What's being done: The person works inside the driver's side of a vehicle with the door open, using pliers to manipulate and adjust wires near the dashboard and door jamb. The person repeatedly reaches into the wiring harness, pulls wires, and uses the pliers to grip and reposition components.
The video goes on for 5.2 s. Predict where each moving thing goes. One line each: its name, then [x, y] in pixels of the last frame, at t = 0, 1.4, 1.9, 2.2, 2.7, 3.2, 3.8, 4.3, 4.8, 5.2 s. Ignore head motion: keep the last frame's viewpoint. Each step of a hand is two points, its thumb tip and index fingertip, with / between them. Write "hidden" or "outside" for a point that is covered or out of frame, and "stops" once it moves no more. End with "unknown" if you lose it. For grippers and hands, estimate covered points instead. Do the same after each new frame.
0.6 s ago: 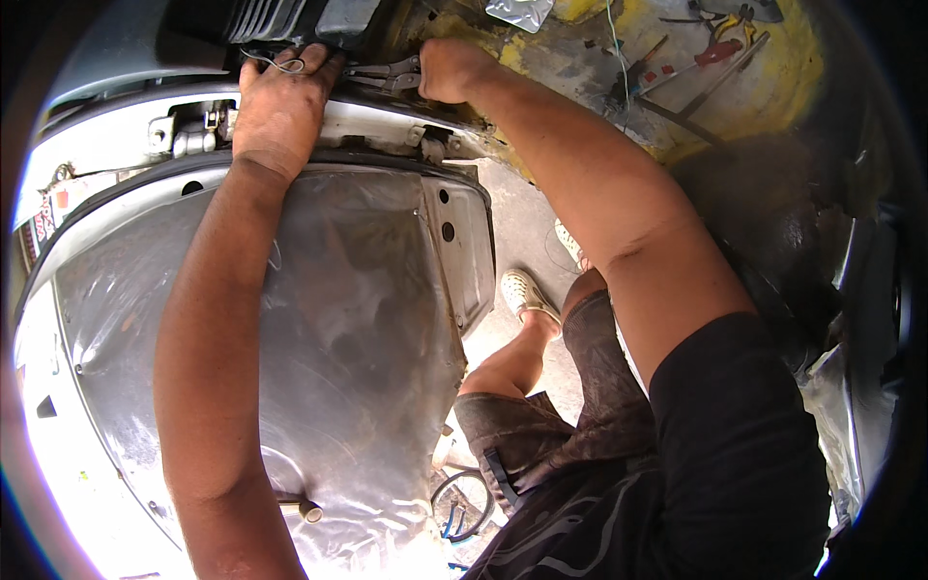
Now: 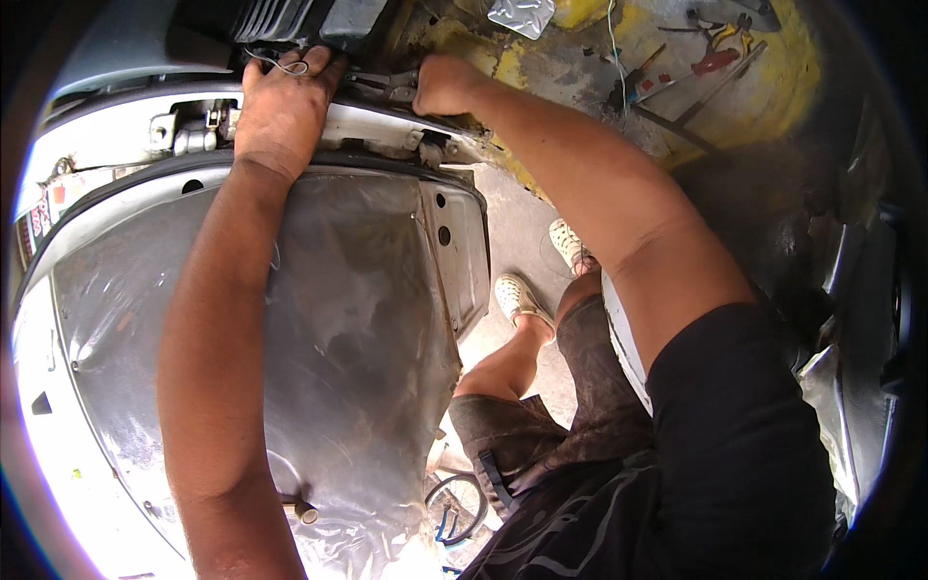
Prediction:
metal locking pliers: [386, 84] [388, 62] [408, 39] [419, 44] [423, 51] [440, 55] [415, 59] [502, 111] [536, 87] [497, 144]
left hand: [305, 93]/[341, 55] [308, 99]/[342, 61] [321, 94]/[345, 60] [386, 120]/[381, 116] [528, 102]/[507, 96] [559, 31]/[550, 26] [534, 23]/[544, 25] [545, 120]/[543, 109] [511, 383]/[503, 363] [511, 396]/[505, 380]
right hand: [421, 101]/[438, 91] [442, 39]/[426, 32] [437, 33]/[439, 8] [422, 45]/[449, 10] [440, 55]/[491, 29] [446, 41]/[505, 35] [427, 44]/[489, 32] [520, 111]/[540, 82] [566, 82]/[566, 52] [555, 117]/[557, 99]

